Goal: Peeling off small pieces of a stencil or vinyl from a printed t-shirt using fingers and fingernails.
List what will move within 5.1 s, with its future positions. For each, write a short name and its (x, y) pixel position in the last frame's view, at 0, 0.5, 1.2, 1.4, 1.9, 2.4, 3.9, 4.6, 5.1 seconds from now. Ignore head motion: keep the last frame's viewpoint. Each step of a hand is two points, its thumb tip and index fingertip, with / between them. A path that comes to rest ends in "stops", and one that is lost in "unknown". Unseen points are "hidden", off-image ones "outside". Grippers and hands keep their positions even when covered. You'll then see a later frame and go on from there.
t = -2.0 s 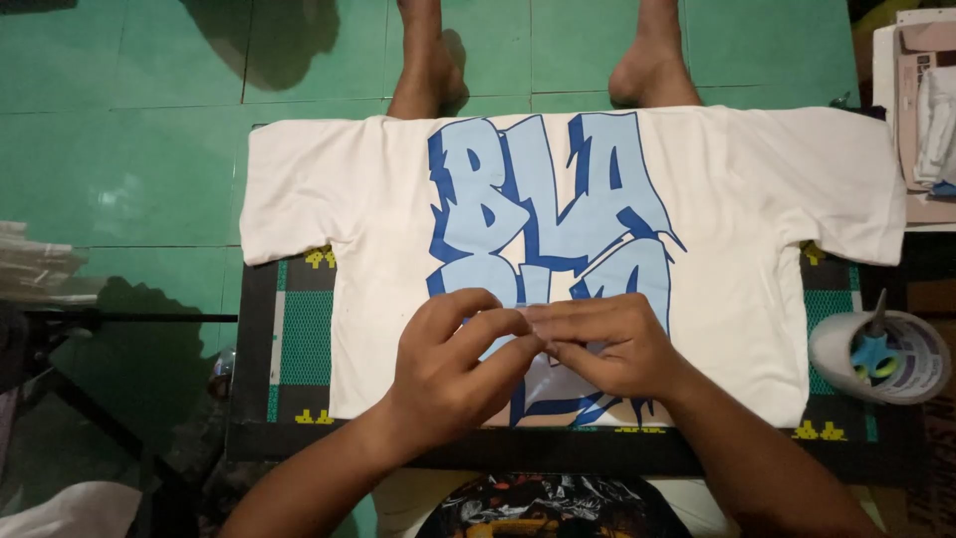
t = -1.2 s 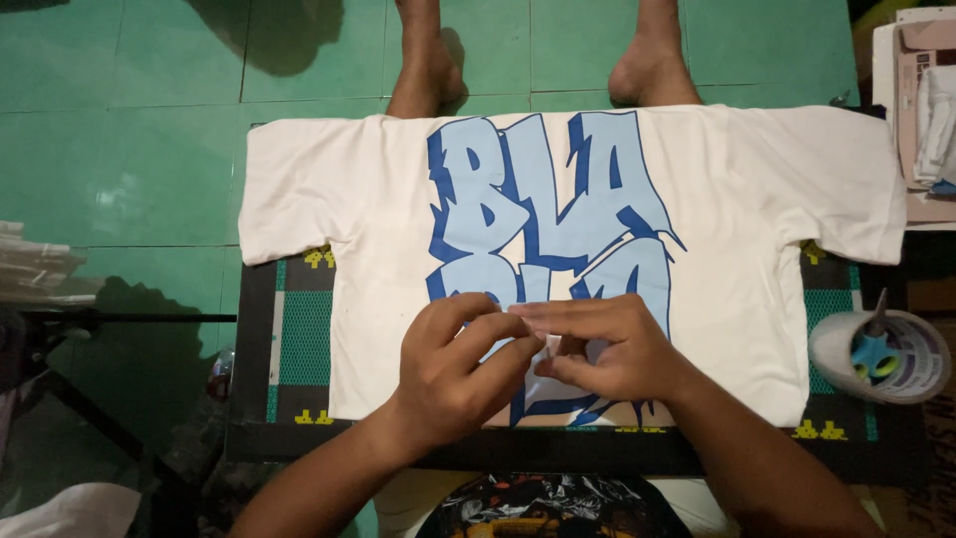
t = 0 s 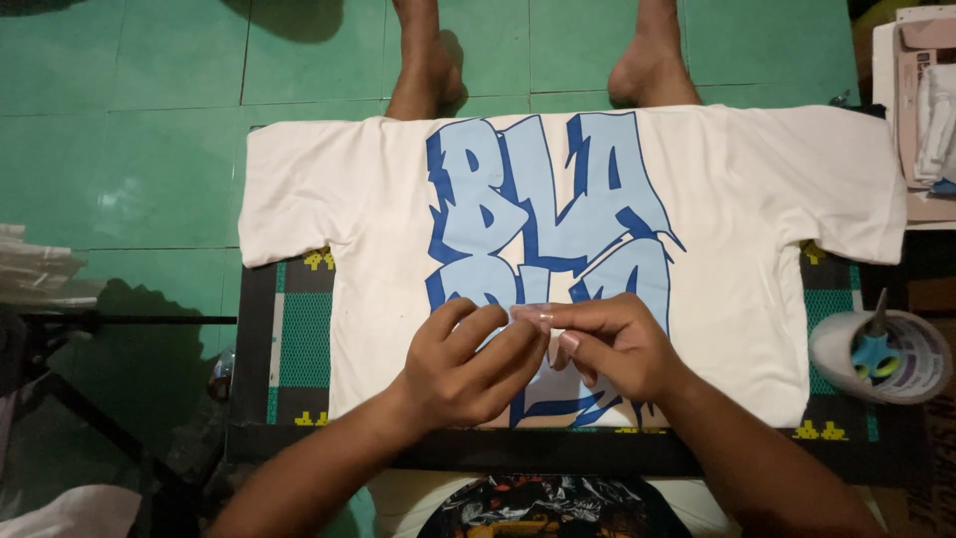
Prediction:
left hand: (539, 334)/(540, 336) (543, 322)/(543, 326) (540, 312)/(536, 316) (538, 322)/(536, 327) (553, 328)/(549, 339) (553, 320)/(545, 328) (531, 307)/(531, 309) (524, 314)/(501, 281) (513, 312)/(515, 311)
right hand: (570, 332)/(528, 309) (571, 331)/(535, 310) (567, 333)/(536, 309) (568, 332)/(537, 314) (574, 316)/(536, 315) (565, 319)/(540, 307) (568, 318)/(547, 303) (560, 321)/(550, 299) (550, 329)/(538, 312)

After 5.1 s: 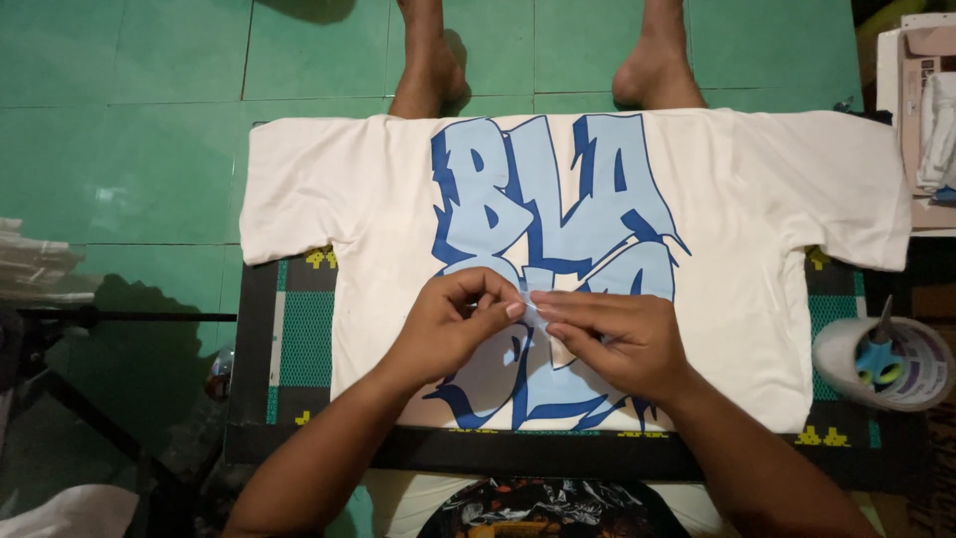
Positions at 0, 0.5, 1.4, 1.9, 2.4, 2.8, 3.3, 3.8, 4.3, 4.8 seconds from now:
small piece of clear tape: (532, 308) (532, 308) (673, 332) (649, 335) (643, 336) (643, 336) (649, 320) (671, 308) (649, 300) (636, 306)
left hand: (518, 310)/(519, 309) (517, 299)/(525, 302) (601, 379)/(603, 312) (654, 383)/(629, 262) (646, 387)/(632, 263) (654, 395)/(637, 262) (659, 396)/(638, 256) (649, 406)/(638, 256) (649, 381)/(633, 255) (644, 393)/(630, 254)
right hand: (555, 327)/(543, 310) (558, 324)/(544, 305) (683, 351)/(682, 332) (640, 375)/(646, 342) (641, 371)/(641, 340) (643, 355)/(641, 337) (664, 332)/(651, 329) (696, 309)/(677, 307) (657, 317)/(646, 306) (643, 327)/(635, 309)

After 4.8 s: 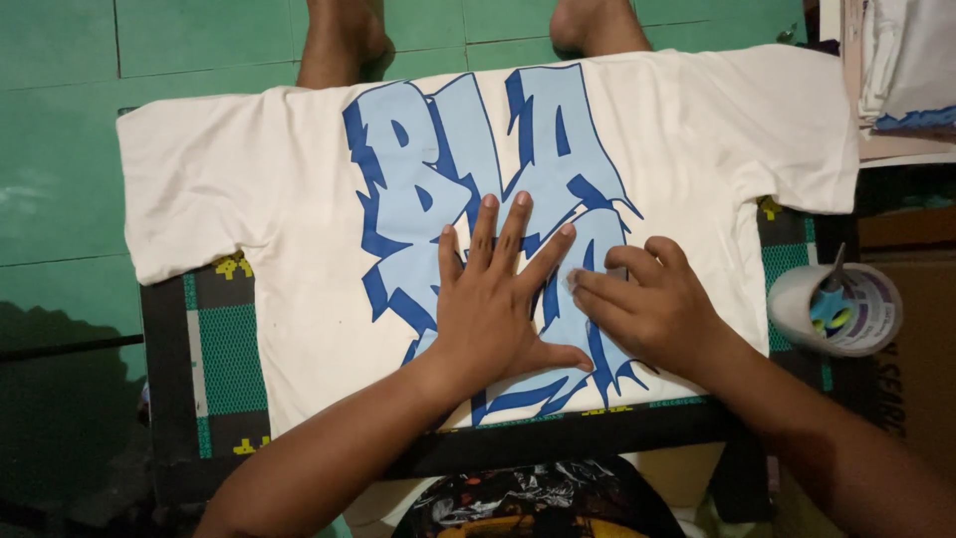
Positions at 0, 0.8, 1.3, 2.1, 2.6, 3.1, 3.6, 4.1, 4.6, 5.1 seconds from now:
small piece of clear tape: (577, 281) (602, 252) (572, 281) (574, 284) (573, 278) (601, 242) (570, 279) (568, 279) (572, 282) (575, 286)
left hand: (589, 366)/(566, 225) (591, 365)/(564, 223) (590, 343)/(562, 222) (591, 356)/(564, 226) stops
right hand: (585, 302)/(575, 285) (617, 267)/(605, 255) (580, 307)/(570, 284) (582, 300)/(571, 285) (583, 289)/(576, 279) (622, 246)/(608, 236) (580, 297)/(574, 285) (578, 305)/(575, 291) (591, 306)/(580, 296) (587, 311)/(584, 308)

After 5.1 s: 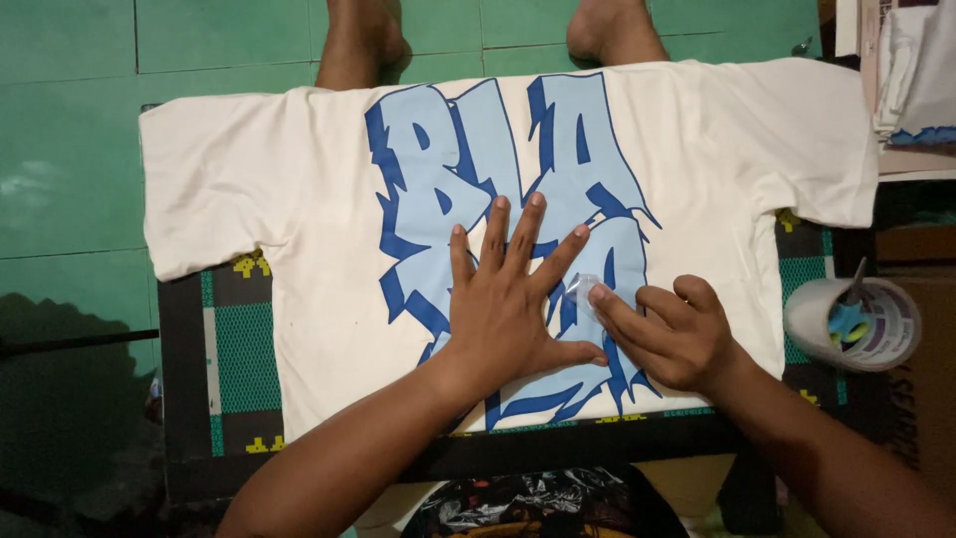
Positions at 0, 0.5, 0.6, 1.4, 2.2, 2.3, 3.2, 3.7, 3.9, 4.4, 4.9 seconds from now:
small piece of clear tape: (590, 290) (635, 284) (615, 279) (626, 259) (593, 293) (593, 293) (597, 306) (596, 304) (596, 305) (598, 305) (620, 279)
left hand: (603, 358)/(581, 225) (612, 348)/(583, 228) (609, 336)/(587, 231) (606, 349)/(584, 230) (611, 355)/(599, 234) (610, 359)/(599, 235) (612, 354)/(596, 234) (609, 357)/(595, 235) (609, 360)/(596, 236) (609, 357)/(597, 234) (605, 364)/(595, 233)
right hand: (602, 315)/(599, 312) (647, 295)/(639, 280) (627, 300)/(622, 290) (642, 265)/(629, 261) (614, 317)/(598, 294) (611, 315)/(598, 298) (607, 334)/(594, 311) (609, 335)/(594, 309) (596, 341)/(594, 310) (598, 331)/(592, 310) (636, 293)/(625, 281)

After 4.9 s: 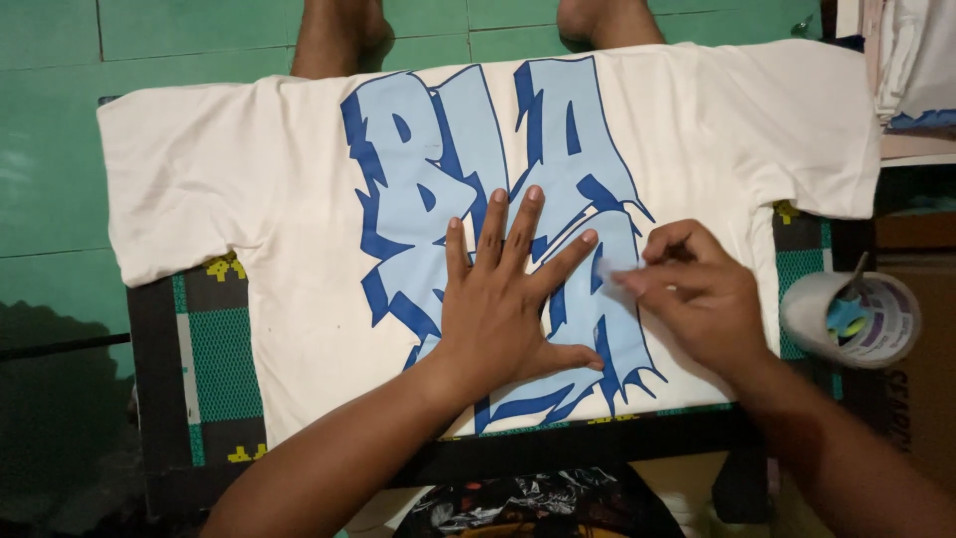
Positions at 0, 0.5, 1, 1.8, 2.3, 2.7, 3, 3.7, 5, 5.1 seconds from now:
small piece of clear tape: (614, 276) (581, 292) (576, 292) (577, 299) (593, 291) (574, 287) (577, 307) (578, 310) (585, 305) (591, 288)
left hand: (599, 363)/(588, 229) (584, 332)/(564, 249) (592, 356)/(575, 232) (587, 356)/(583, 228) (588, 359)/(582, 229) (588, 357)/(582, 224) (586, 356)/(581, 224) (585, 358)/(581, 224) (596, 345)/(580, 225) (596, 346)/(579, 227)
right hand: (630, 290)/(619, 279) (588, 306)/(583, 282) (587, 309)/(575, 283) (590, 314)/(587, 304) (603, 296)/(596, 292) (585, 298)/(579, 289) (589, 309)/(582, 300) (597, 311)/(582, 308) (602, 306)/(589, 302) (604, 293)/(594, 284)

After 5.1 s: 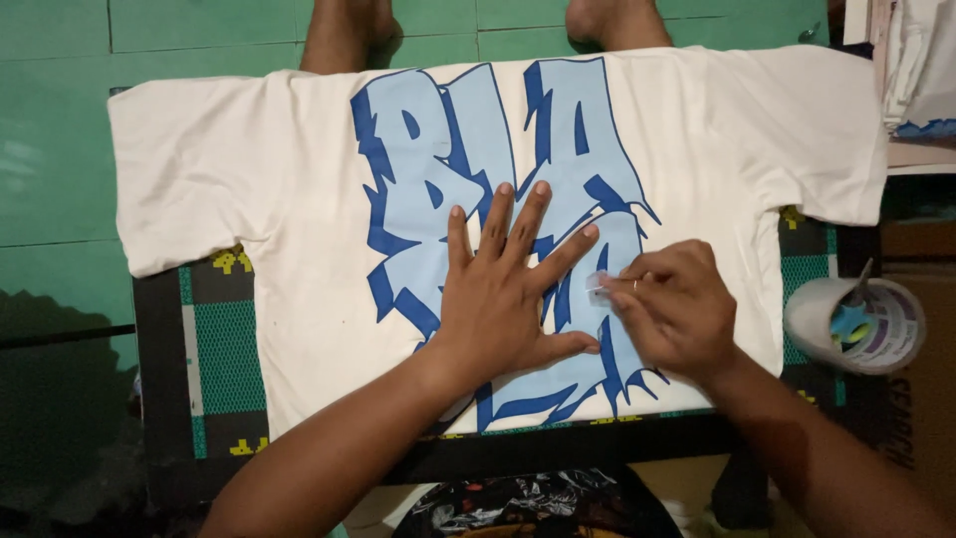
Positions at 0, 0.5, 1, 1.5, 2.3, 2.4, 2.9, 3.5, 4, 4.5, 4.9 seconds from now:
small piece of clear tape: (599, 287) (585, 282) (580, 296) (579, 305) (584, 290) (579, 291) (578, 298) (599, 283) (576, 285) (595, 279) (578, 291)
right hand: (611, 292)/(602, 283) (598, 291)/(585, 289) (588, 304)/(582, 288) (586, 322)/(584, 299) (593, 298)/(580, 279) (590, 305)/(583, 285) (585, 312)/(586, 294) (610, 299)/(600, 278) (584, 306)/(580, 280) (608, 290)/(593, 272) (589, 306)/(587, 294)

